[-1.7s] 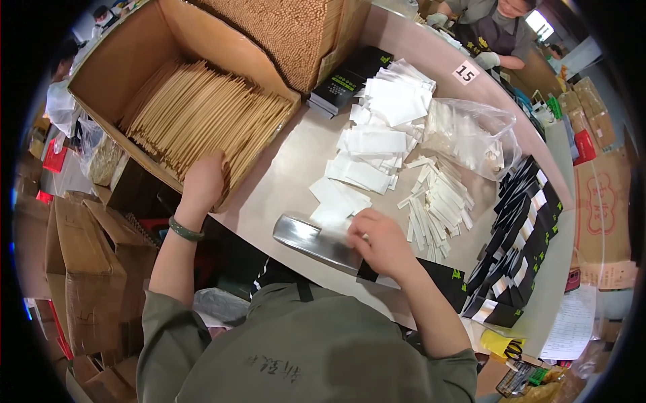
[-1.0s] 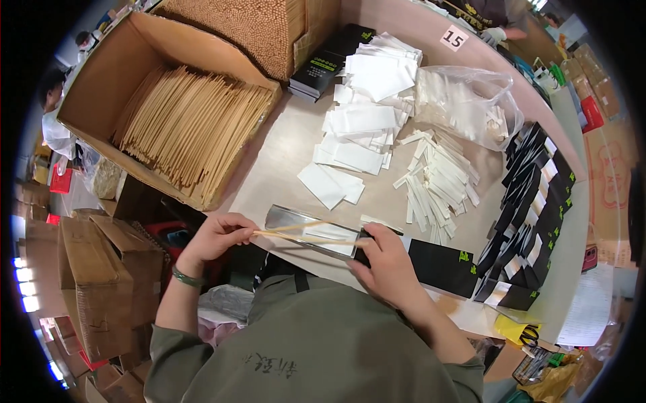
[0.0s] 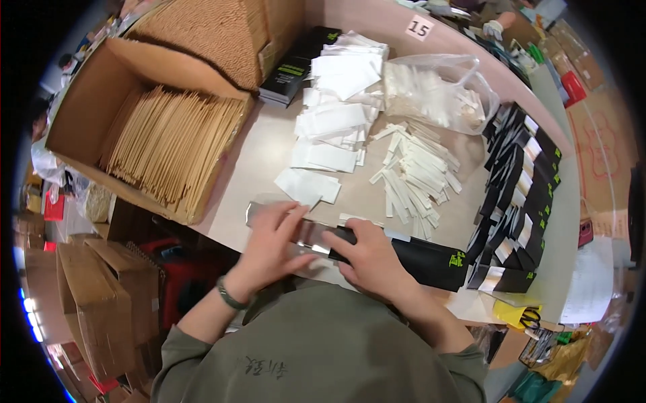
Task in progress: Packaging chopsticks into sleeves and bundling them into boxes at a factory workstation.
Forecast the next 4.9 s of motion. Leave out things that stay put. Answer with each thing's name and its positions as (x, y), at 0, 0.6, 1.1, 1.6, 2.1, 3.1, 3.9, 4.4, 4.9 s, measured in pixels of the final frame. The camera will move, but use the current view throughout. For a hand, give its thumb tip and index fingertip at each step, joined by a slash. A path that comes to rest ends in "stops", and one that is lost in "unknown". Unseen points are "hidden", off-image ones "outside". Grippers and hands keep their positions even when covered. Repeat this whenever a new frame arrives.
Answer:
metal sleeve-filling scoop: (303, 233) (375, 285) (312, 244) (312, 241) (282, 236) stops
pair of bamboo chopsticks: hidden hidden hidden hidden hidden (170, 132) (261, 165) (289, 224) (317, 225)
white folded napkin: (298, 188) (298, 188) (298, 188) (298, 188) (298, 188) (287, 223) (294, 236) (292, 237) (319, 233)
black chopstick sleeve: hidden (419, 262) (418, 256) (417, 257) (388, 259) (388, 259) (396, 256) (398, 259) (403, 259)
left hand: (306, 244)/(306, 207) (344, 298)/(354, 273) (288, 262)/(297, 231) (303, 253)/(315, 221) (294, 199)/(284, 171) (177, 174)/(174, 166) (253, 212)/(258, 206) (245, 228)/(245, 231) (294, 219)/(296, 209)
right hand: (344, 262)/(341, 245) (364, 266)/(369, 249) (348, 244)/(358, 247) (362, 269)/(376, 256) (421, 188)/(426, 188) (320, 237)/(323, 235) (331, 240)/(335, 233) (326, 251)/(337, 240) (335, 261)/(345, 247)

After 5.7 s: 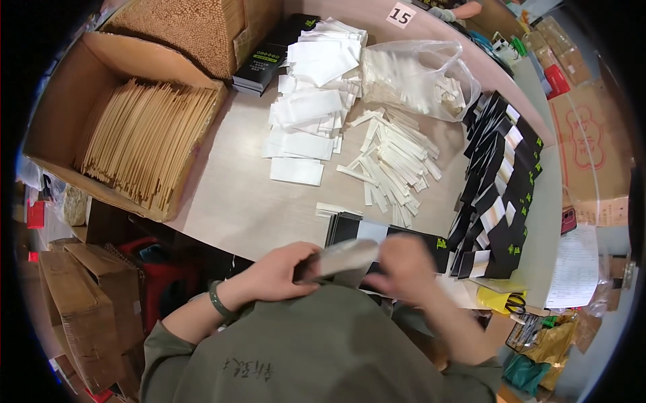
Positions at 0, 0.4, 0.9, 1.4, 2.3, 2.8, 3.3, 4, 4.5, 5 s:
metal sleeve-filling scoop: (341, 261) (360, 236) (306, 209) (296, 236) (258, 219) (258, 219) (258, 219) (369, 273) (302, 240) (283, 228)
pair of bamboo chopsticks: hidden hidden hidden hidden (129, 132) (264, 234) hidden hidden hidden hidden
white folded napkin: (296, 171) (296, 171) (296, 171) (296, 171) (280, 230) (283, 230) hidden hidden hidden hidden
black chopstick sleeve: (447, 258) (471, 261) stops
black chopstick sleeve: hidden hidden (398, 244) (391, 239) (391, 238) (391, 241) (390, 245) (477, 235) (477, 235) hidden
black chopstick sleeve: hidden hidden hidden hidden hidden hidden hidden (407, 245) (393, 246) (376, 233)
stack of filled black sleeves: (498, 181) (498, 181) (498, 181) (498, 181) (498, 181) (498, 181) (498, 181) (498, 181) (498, 181) (519, 188)
left hand: (318, 287)/(317, 260) (340, 269)/(331, 248) (293, 240)/(287, 218) (298, 255)/(304, 219) (147, 169)/(150, 163) (220, 233)/(221, 230) (305, 234)/(305, 217) (336, 293)/(343, 264) (271, 262)/(279, 224) (352, 260)/(372, 216)
right hand: (374, 279)/(380, 256) (372, 241)/(374, 222) (340, 243)/(360, 241) (313, 220)/(318, 219) (305, 234)/(312, 234) (327, 257)/(337, 247) (320, 254)/(326, 236) (354, 264)/(356, 240) (336, 236)/(345, 235) (459, 218)/(462, 203)

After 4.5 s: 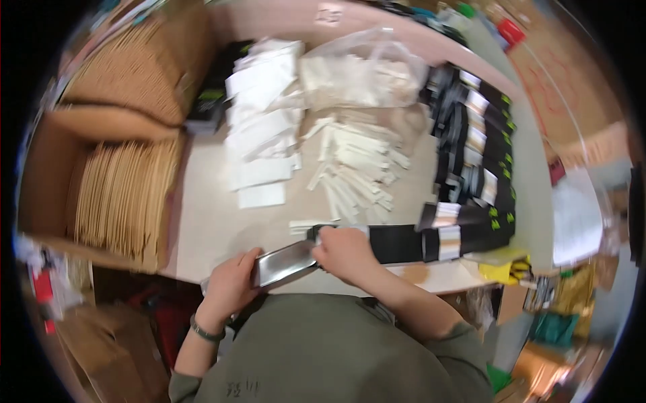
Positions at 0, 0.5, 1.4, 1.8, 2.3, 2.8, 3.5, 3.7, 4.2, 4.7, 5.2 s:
metal sleeve-filling scoop: (283, 263) (259, 257) (230, 266) (232, 262) (228, 263) (228, 263) (228, 263) (228, 263) (228, 263) (248, 273) (338, 266)
pair of bamboo chopsticks: hidden hidden hidden hidden hidden hidden (223, 239) (227, 266) (256, 251) hidden hidden
white folded napkin: (261, 195) (261, 195) (261, 195) (261, 195) (261, 195) (263, 197) (228, 253) (253, 258) (266, 254) hidden hidden
black chopstick sleeve: (382, 245) (361, 236) (333, 259) (347, 255) (353, 252) (353, 252) (352, 251) (364, 252) (363, 256) (355, 259) (445, 211)
stack of filled black sleeves: (471, 141) (489, 155) (467, 135) (483, 145) (478, 152) stops
left hand: (262, 289)/(260, 251) (338, 270)/(348, 223) (301, 284)/(314, 240) (312, 279)/(321, 235) (182, 225)/(168, 207) (151, 224)/(149, 222) (196, 266)/(199, 259) (183, 275)/(183, 269) (234, 255)/(229, 248) (240, 279)/(234, 250) (320, 299)/(310, 285)
right hand: (318, 251)/(327, 247) (440, 202)/(440, 186) (480, 207)/(496, 187) (443, 215)/(442, 211) (366, 180)/(372, 178) (284, 198)/(289, 193) (262, 268)/(262, 260) (295, 280)/(301, 266) (296, 282)/(297, 263) (287, 290)/(275, 277) (328, 268)/(326, 240)

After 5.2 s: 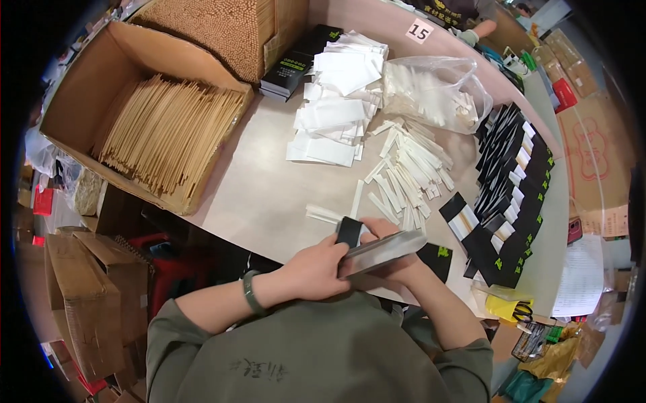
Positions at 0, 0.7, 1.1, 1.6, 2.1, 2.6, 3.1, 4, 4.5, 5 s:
metal sleeve-filling scoop: (376, 255) (309, 248) (294, 234) (310, 237) stops
pair of bamboo chopsticks: hidden hidden hidden hidden hidden hidden hidden (248, 158) (269, 153) (272, 151)
black chopstick sleeve: (472, 234) (472, 234) (465, 222) hidden hidden hidden hidden hidden hidden hidden
black chopstick sleeve: (389, 245) (415, 250) (414, 249) (407, 249) stops
left hand: (345, 284)/(338, 269) (289, 264)/(299, 227) (364, 269)/(382, 228) (334, 127)/(341, 104) (276, 179)/(281, 140) (184, 173)/(182, 167) (180, 167)/(178, 158) (235, 202)/(234, 195) (244, 197)/(245, 190) (245, 197)/(248, 191)
right hand: (357, 258)/(361, 231) (340, 241)/(349, 245) (464, 203)/(467, 210) (396, 174)/(405, 171) (404, 178)/(410, 178) (372, 179)/(375, 173) (403, 160)/(409, 150) (486, 72)/(481, 82) (391, 159)/(394, 151) (392, 192)/(399, 190)

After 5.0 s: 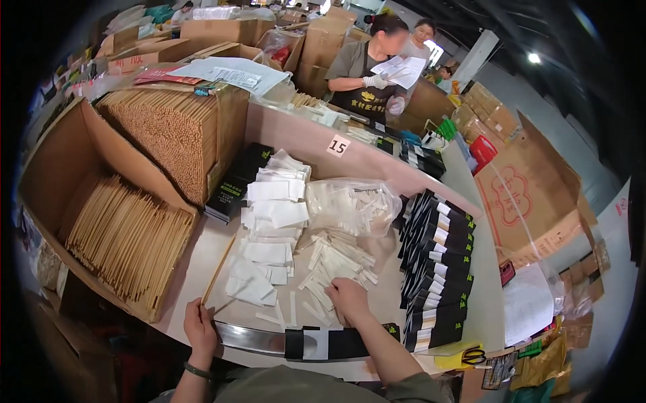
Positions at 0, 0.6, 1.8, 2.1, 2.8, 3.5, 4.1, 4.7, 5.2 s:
pair of bamboo chopsticks: (219, 268) (221, 264) (257, 297) (260, 313) (232, 304) (241, 304) (240, 299) stops
white folded napkin: hidden (253, 288) (252, 329) (256, 337) stops
paper form with label strip: (400, 71) (400, 71) (400, 71) (400, 71) (338, 169) (327, 180) (384, 177) (358, 245) (352, 250)
left hand: (201, 308)/(202, 302) (204, 306)/(204, 299) (234, 322)/(228, 319) (233, 333)/(227, 330) (204, 328)/(206, 334) (215, 327)/(216, 334) (210, 321)/(213, 331) stops
right hand: (325, 293)/(332, 290) (271, 285)/(277, 282) (273, 340)/(275, 336) (285, 348)/(276, 333) (377, 205)/(380, 200) (373, 194)/(383, 187) (456, 152)/(452, 152) (454, 183)/(444, 182) (441, 189)/(431, 195)

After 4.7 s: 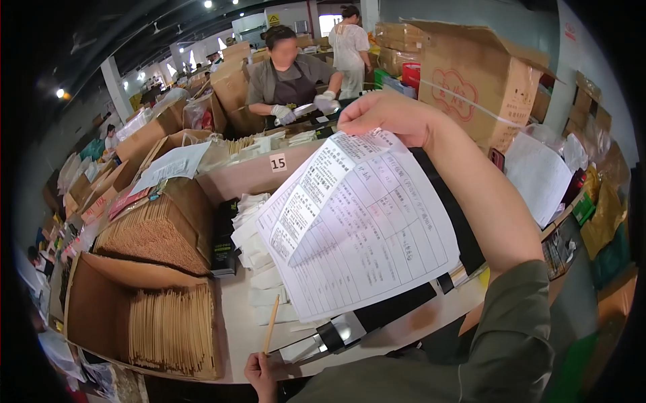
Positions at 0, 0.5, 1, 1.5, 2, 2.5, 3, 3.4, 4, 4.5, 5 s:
pair of bamboo chopsticks: (271, 324) (272, 327) (245, 307) (302, 226) (156, 225) (126, 228) (128, 224) (127, 215) (123, 217) (206, 307) (223, 344)
paper form with label strip: (355, 227) (357, 238) (352, 244) (387, 270) (388, 282) (376, 285) (374, 283) (378, 283) (356, 282) (255, 169) (192, 191)
left hand: (259, 352)/(269, 360) (263, 356)/(272, 362) (259, 337)/(259, 335) (305, 283)/(303, 273) (241, 292)/(248, 297) (210, 282)/(221, 294) (207, 275)/(220, 289) (201, 261)/(216, 270) (193, 259)/(209, 263) (223, 344)/(237, 346) (236, 374)/(249, 376)
right hand: (341, 132)/(338, 136) (333, 145)/(333, 155) (337, 150)/(339, 158) (356, 156)/(353, 164) (357, 173)/(353, 185) (351, 181)/(348, 188) (353, 183)/(347, 190) (353, 182)/(345, 187) (348, 183)/(340, 193) (297, 140)/(294, 144) (235, 158)/(227, 161)

